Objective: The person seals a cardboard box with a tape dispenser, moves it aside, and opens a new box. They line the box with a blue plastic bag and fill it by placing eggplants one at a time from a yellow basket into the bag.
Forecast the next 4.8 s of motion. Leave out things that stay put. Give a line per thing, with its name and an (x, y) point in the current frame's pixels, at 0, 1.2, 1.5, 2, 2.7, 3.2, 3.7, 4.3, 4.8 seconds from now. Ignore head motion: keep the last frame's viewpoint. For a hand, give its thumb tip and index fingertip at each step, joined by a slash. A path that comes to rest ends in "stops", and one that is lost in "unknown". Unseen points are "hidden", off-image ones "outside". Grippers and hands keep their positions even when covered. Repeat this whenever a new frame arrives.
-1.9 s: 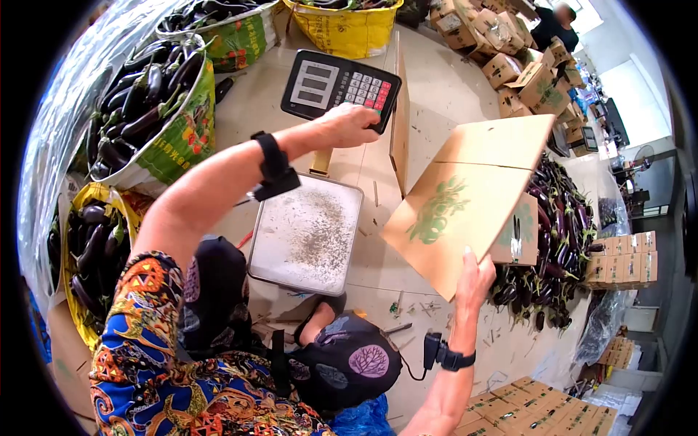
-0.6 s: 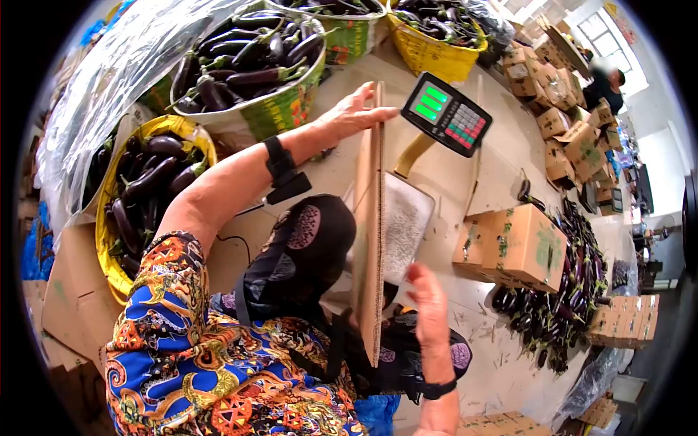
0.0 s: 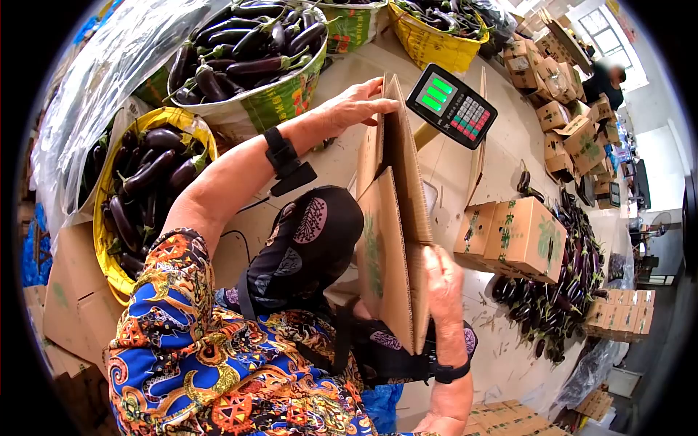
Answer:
cardboard box with green print: (393, 218) (417, 202) (404, 184) (396, 189) (402, 203) stops
yellow tape dispenser: hidden hidden hidden hidden hidden (410, 318) (415, 313) (542, 285) (493, 192)
left hand: (399, 103)/(393, 88) (386, 141)/(396, 119) (389, 123)/(379, 99) (363, 107)/(369, 111) (402, 129)/(403, 127) (406, 125)/(404, 126) (403, 120)/(400, 121) (400, 127)/(401, 127) (404, 133)/(407, 132)
right hand: (428, 251)/(425, 243) (390, 207)/(401, 171) (482, 174)/(493, 156) (397, 221)/(429, 183) (493, 220)/(494, 216) (424, 326)/(431, 325) (411, 324)/(418, 320) (549, 311)/(531, 291) (458, 215)/(488, 194)

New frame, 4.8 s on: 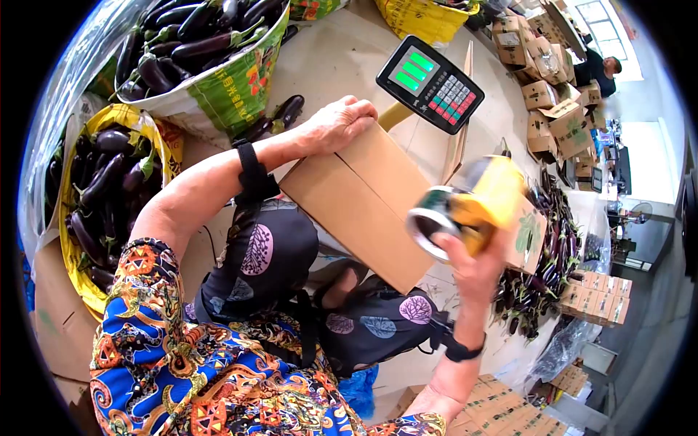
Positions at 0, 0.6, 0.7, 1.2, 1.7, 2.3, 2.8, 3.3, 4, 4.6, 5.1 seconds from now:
cardboard box with green print: (365, 202) (353, 206) (353, 206) (353, 206) (353, 206) (351, 195) (351, 197) (347, 190) (358, 207) (379, 210) (390, 214)
yellow tape dispenser: (467, 209) (413, 190) (415, 191) (391, 179) (392, 187) (391, 180) (391, 188) (394, 189) (420, 231) (427, 271) (404, 279)
left hand: (367, 122)/(372, 119) (400, 143)/(388, 152) (394, 149)/(389, 166) (355, 130)/(349, 141) (281, 90)/(277, 103) (321, 146)/(317, 149) (315, 150)/(307, 152) (348, 117)/(359, 125) (368, 126)/(372, 110) (358, 121)/(366, 108) (355, 117)/(364, 106)
right hand: (423, 230)/(461, 205) (393, 212)/(434, 186) (393, 213)/(436, 187) (382, 216)/(419, 184) (390, 224)/(424, 192) (387, 210)/(419, 186) (383, 216)/(418, 195) (387, 213)/(420, 193) (416, 260)/(447, 242) (412, 284)/(439, 271) (399, 295)/(419, 288)

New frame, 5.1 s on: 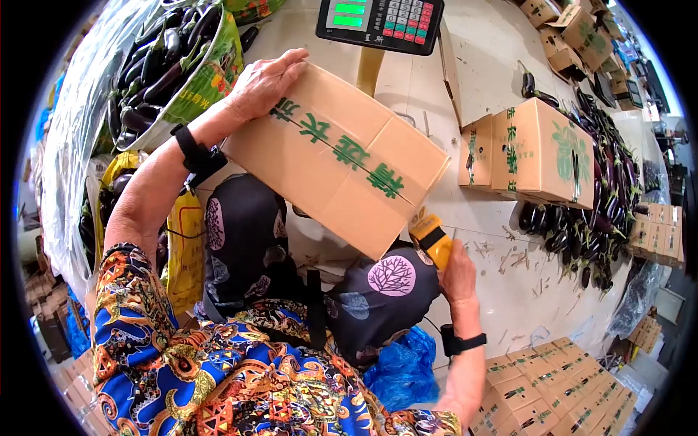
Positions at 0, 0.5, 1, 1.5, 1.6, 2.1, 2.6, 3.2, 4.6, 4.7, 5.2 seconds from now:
cardboard box with green print: (338, 156) (348, 159) (359, 155) (376, 157) (386, 160) (338, 155) (360, 187) (341, 176) (342, 197) (337, 196) (325, 188)
yellow tape dispenser: (432, 240) (434, 218) (436, 228) (458, 248) stops
left hand: (295, 74)/(303, 60) (294, 77)/(302, 66) (303, 64)/(309, 51) (306, 60)/(311, 49) (303, 62)/(305, 52) (274, 61)/(280, 71) (245, 81)/(259, 77) (324, 134)/(318, 120) (288, 172)/(287, 130) (283, 170)/(282, 129) (296, 170)/(304, 145)
right hand: (428, 259)/(451, 248) (449, 228)/(449, 217) (428, 226)/(447, 222) (477, 173)/(470, 162) (447, 153)/(457, 139) (419, 169)/(405, 174) (521, 171)/(510, 145) (321, 212)/(344, 183) (477, 326)/(477, 312) (486, 341)/(484, 333) (392, 303)/(403, 307)

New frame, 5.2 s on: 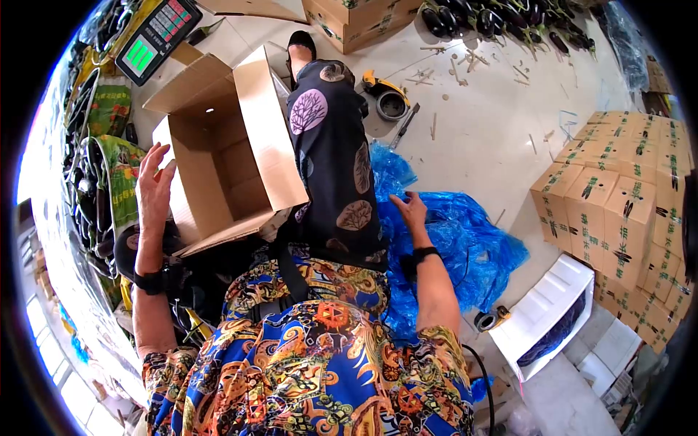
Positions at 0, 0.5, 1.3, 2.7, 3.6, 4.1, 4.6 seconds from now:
blue plastic bag: (420, 223) (403, 182) (106, 107) (160, 194) (138, 156) (146, 171) (142, 172)
left hand: (170, 163)/(165, 146) (267, 172)/(282, 138) unknown
right hand: (392, 195)/(409, 191) (438, 168)/(436, 171) (331, 137)/(336, 125) (171, 154)/(166, 144) (241, 80)/(229, 44) (173, 159)/(149, 136) (210, 99)/(216, 88)

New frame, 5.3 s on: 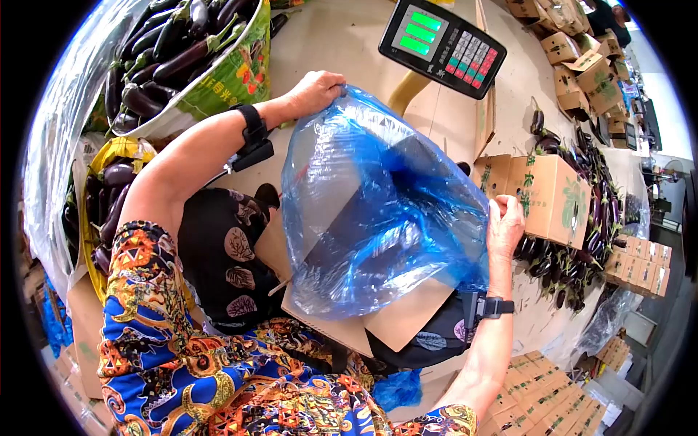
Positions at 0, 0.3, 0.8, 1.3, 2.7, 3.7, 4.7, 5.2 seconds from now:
cardboard box with green print: (365, 245) (365, 245) (365, 245) (365, 245) (365, 245) (364, 225) (376, 205) (376, 205)
blue plastic bag: (382, 202) (379, 197) (389, 213) (390, 237) (380, 230) (366, 221) (386, 197) (390, 193)
left hand: (342, 92)/(343, 89) (294, 122)/(298, 116) (303, 275)/(382, 206) (326, 240)/(326, 234) (261, 260)/(272, 250) (298, 198)/(295, 199) (262, 191)/(267, 188) (209, 215)/(210, 205)
right hand: (494, 202)/(500, 201) (419, 272)/(443, 212) (433, 256)/(441, 251) (493, 290)/(477, 291) (417, 336)/(417, 330) (406, 239)/(432, 232) (365, 235)/(371, 228) (368, 236)/(373, 231)

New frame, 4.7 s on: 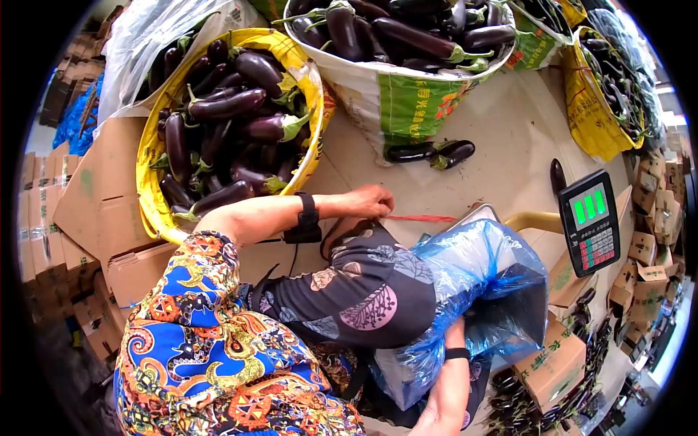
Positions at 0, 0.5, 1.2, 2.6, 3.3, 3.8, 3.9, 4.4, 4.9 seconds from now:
blue plastic bag: (474, 294) (479, 294) (484, 273) (468, 317) stops
long purple eggplant: (227, 105) (227, 105) (250, 112) (498, 373) (506, 355) (521, 365) (515, 363) (509, 350) (474, 326)
thick purple eggplant: (270, 128) (270, 128) (270, 128) (275, 116) (383, 212) (475, 315) (485, 319) (484, 313) (467, 288)
left hand: (388, 212)/(389, 210) (358, 216)/(364, 208) (244, 102)/(265, 100) (251, 136)/(263, 105) (315, 234)/(356, 180) (488, 323)/(524, 299) (507, 324)/(528, 305) (534, 299)/(534, 291) (485, 275)/(494, 288)
right hand: (437, 307)/(445, 305) (437, 309)/(442, 307) (454, 296)/(453, 296) (513, 388)/(511, 355) (530, 371)/(518, 336) (531, 381)/(528, 339) (518, 378)/(521, 333) (501, 350)/(516, 323) (477, 310)/(482, 296)

